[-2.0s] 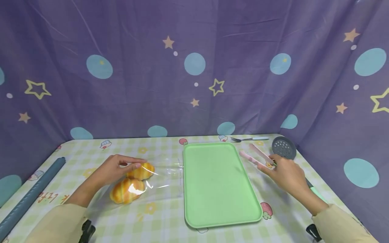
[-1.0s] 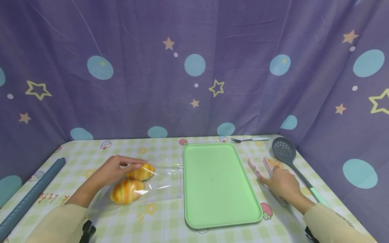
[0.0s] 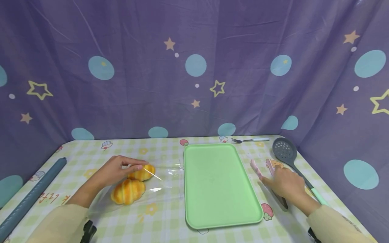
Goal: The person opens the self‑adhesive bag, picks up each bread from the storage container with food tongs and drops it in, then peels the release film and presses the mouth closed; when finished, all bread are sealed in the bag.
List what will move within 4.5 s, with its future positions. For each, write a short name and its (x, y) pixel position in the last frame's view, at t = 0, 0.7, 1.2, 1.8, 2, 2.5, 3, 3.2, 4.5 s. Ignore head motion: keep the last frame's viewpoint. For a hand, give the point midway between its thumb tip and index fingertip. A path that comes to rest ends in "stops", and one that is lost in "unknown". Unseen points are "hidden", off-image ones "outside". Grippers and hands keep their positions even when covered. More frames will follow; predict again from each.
pink food tongs: (269, 175) (267, 183) stops
left hand: (141, 165) (141, 166) (141, 166) (142, 166) (142, 167) (148, 165) (162, 154) (163, 155) (167, 164)
right hand: (263, 173) (224, 166) (191, 174) (167, 189) (164, 193) (163, 202) (163, 206) stops

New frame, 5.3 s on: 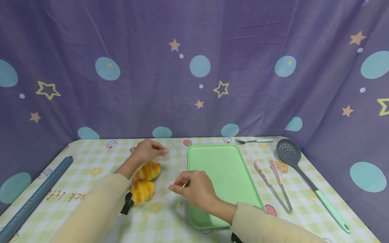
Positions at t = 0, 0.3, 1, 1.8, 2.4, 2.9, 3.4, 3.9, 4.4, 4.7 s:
clear self-adhesive bag with two bread rolls: (149, 181) (150, 177) (157, 167) (157, 161) (155, 163) stops
left hand: (162, 152) (156, 142) (135, 133) (120, 139) (121, 142) (120, 142) (116, 145) (117, 142) (120, 139) (124, 137)
right hand: (167, 188) (172, 178) (178, 155) (179, 139) (176, 146) (170, 141) (177, 144) (178, 145) (177, 132) (151, 133)

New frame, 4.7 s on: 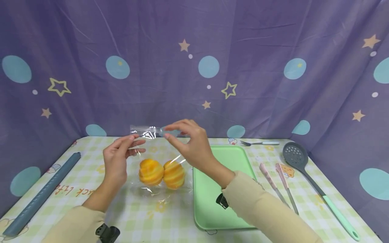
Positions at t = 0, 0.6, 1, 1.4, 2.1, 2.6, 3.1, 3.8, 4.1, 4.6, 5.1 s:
left hand: (133, 135) (144, 136) (147, 137) (150, 136) (151, 136) (153, 138) (153, 139) (153, 139) (152, 138) (147, 134) (143, 131)
right hand: (160, 133) (144, 132) (144, 133) (148, 133) (149, 134) (154, 134) (154, 134) (155, 132) (157, 130) (157, 130) (163, 129)

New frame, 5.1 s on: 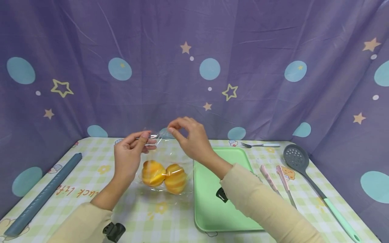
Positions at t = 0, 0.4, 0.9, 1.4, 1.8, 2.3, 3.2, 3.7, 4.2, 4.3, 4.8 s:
thin translucent release film strip: (165, 129) (171, 130) (181, 129) (190, 127) (198, 127) (206, 127) (221, 127) (226, 127) (232, 125) stops
left hand: (144, 132) (139, 133) (131, 132) (130, 131) (129, 131) (128, 130) (124, 131) (126, 130) (131, 129) stops
right hand: (164, 130) (172, 130) (185, 127) (199, 125) (210, 125) (223, 124) (246, 121) (256, 119) (263, 114) stops

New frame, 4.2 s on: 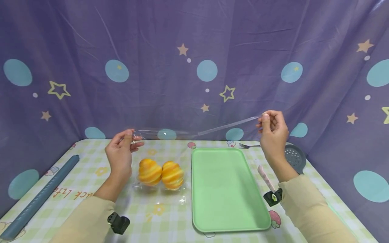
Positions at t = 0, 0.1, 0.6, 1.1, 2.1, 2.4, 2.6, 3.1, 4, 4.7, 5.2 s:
thin translucent release film strip: (229, 126) (229, 125) (229, 123) (244, 136) (171, 183) (167, 192) (170, 199) (180, 202) stops
right hand: (259, 114) (260, 114) (260, 112) (248, 125) (166, 161) (160, 175) (165, 187) (183, 194) (187, 196) (181, 200) (181, 205)

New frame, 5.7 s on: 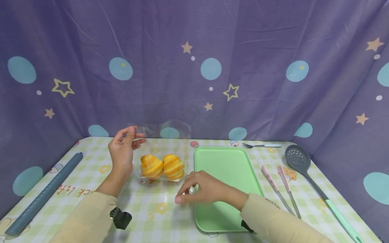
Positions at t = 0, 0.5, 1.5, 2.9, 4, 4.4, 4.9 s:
left hand: (131, 127) (130, 127) (128, 131) (130, 137) (128, 140) (132, 140) (131, 136)
right hand: (173, 198) (184, 138) (185, 140) (185, 140) (188, 143) (190, 140) (187, 142)

